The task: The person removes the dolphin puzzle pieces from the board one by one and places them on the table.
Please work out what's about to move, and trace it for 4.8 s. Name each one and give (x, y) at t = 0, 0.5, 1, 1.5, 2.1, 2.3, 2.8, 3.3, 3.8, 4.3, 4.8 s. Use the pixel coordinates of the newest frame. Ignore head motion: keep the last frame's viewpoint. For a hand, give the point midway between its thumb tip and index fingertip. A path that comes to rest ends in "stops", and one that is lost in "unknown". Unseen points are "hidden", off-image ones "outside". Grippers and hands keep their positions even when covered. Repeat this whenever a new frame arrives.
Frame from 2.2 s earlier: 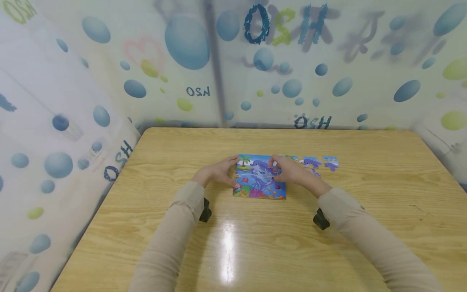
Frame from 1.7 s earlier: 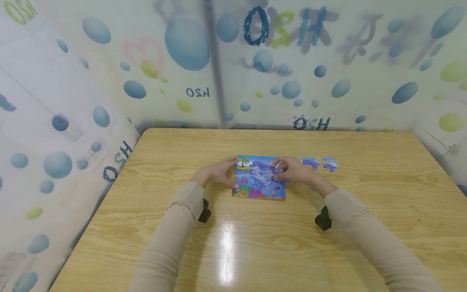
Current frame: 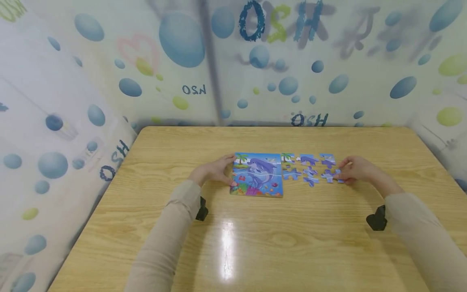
puzzle piece with green and orange coral: (239, 187) (239, 187) (239, 187) (239, 187) (239, 187) (239, 187) (240, 184) (247, 179) (273, 179) (291, 187) (293, 190)
right hand: (334, 174) (324, 167) (279, 163) (247, 172) (239, 182) (238, 182) (236, 178) (245, 173) (268, 174) (289, 183) (292, 187)

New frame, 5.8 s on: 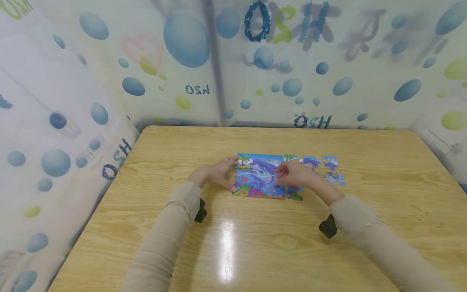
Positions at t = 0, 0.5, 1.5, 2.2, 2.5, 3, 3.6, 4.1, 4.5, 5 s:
puzzle piece with pink coral: (258, 191) (258, 191) (258, 188) (280, 186) (294, 186) (314, 193) (318, 196) stops
right hand: (272, 179) (250, 183) (252, 183) (273, 180) (289, 180) (310, 186) (315, 193) (312, 186) (296, 178) (271, 182)

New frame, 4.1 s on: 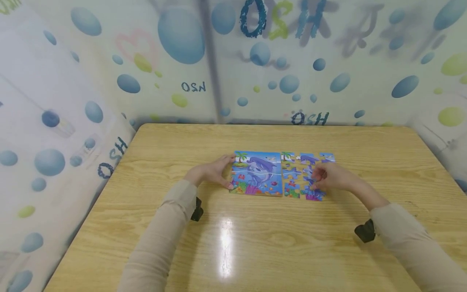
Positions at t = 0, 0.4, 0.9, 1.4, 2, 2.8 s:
blue corner puzzle piece with red fish: (274, 188) (274, 188) (274, 188) (273, 189) (275, 186) (301, 184)
right hand: (309, 184) (293, 176) (268, 179) (265, 181) (268, 177) (298, 172)

